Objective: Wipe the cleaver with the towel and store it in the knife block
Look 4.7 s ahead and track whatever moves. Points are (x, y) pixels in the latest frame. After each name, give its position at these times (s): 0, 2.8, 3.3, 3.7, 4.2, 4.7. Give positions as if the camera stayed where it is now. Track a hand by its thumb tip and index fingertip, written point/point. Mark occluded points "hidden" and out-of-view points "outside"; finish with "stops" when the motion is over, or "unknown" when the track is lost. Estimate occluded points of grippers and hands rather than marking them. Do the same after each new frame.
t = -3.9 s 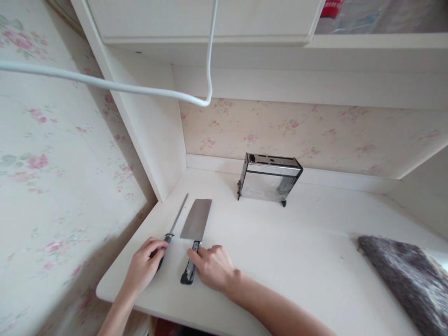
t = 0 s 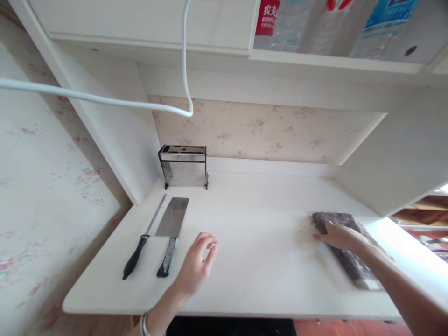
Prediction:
left hand: (215, 248)/(219, 245) (202, 245)/(204, 238) (202, 245)/(204, 238) (208, 246)/(210, 235) (232, 220)/(229, 224) (230, 224)/(227, 228)

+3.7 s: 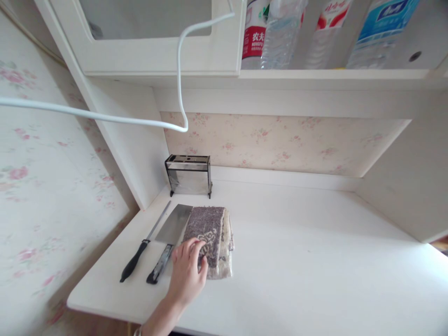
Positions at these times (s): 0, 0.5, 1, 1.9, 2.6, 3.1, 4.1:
left hand: (203, 255)/(205, 244) (230, 230)/(226, 235) (228, 235)/(224, 238) (227, 237)/(223, 238) (226, 243)/(223, 241) (225, 224)/(223, 232) (165, 159)/(173, 161)

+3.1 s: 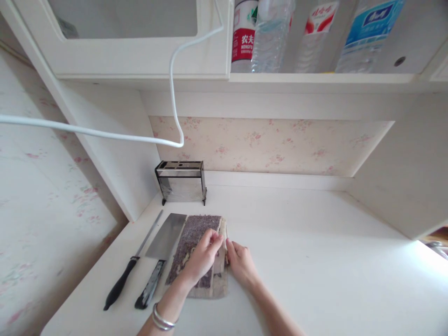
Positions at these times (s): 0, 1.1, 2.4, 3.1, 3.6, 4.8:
steel cleaver with dark handle: (164, 247) (164, 247) (164, 247) (164, 247) (164, 246) (219, 228)
purple-grey patterned towel: (199, 253) (200, 257) (200, 257) (200, 256) (197, 262) (236, 262)
metal knife block with black frame: (181, 182) (179, 181) (244, 182) (240, 185) stops
left hand: (221, 237)/(218, 246) (155, 168)/(163, 170) (226, 175)/(228, 172) (166, 262)/(166, 254) (157, 277)/(155, 273) (207, 296)/(211, 280)
right hand: (228, 240)/(229, 259) (197, 174)/(199, 170) (262, 185)/(262, 172) (222, 233)/(224, 230) (208, 245)/(205, 242) (226, 281)/(220, 265)

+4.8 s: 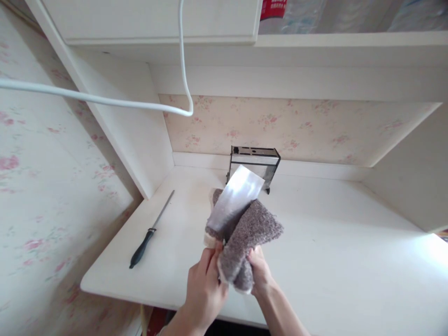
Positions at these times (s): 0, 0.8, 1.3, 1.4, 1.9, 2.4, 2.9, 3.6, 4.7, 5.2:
steel cleaver with dark handle: (231, 207) (239, 241) (241, 241) (242, 244) (231, 213) (246, 212) (243, 227) (235, 214) (265, 230) (264, 213)
purple-grey patterned towel: (246, 238) (268, 224) (291, 219) (300, 218) (285, 235) (247, 242) (269, 220) (304, 213) (285, 218) (356, 210)
left hand: (221, 263)/(224, 250) (218, 282)/(225, 266) (209, 277)/(219, 261) (205, 279)/(215, 263) (210, 255)/(210, 244) (223, 263)/(224, 261) (218, 271)/(225, 256) (204, 260)/(208, 251) (223, 260)/(237, 272) unknown
right hand: (241, 251)/(234, 239) (260, 221)/(260, 215) (286, 214)/(281, 210) (299, 210)/(292, 206) (302, 233)/(285, 230) (240, 245)/(241, 232) (263, 217)/(264, 209) (318, 211)/(303, 204) (280, 215)/(282, 205) (356, 206)/(339, 196)

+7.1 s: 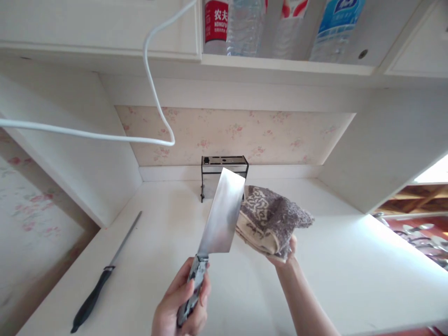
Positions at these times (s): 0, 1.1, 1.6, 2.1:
steel cleaver with dark handle: (219, 224) hidden (236, 235) (232, 237)
purple-grey patterned towel: (271, 221) (280, 196) (305, 231) (300, 233)
right hand: (285, 219)/(271, 219) (276, 192)/(272, 186) (305, 226)/(298, 217) (315, 230)/(297, 221)

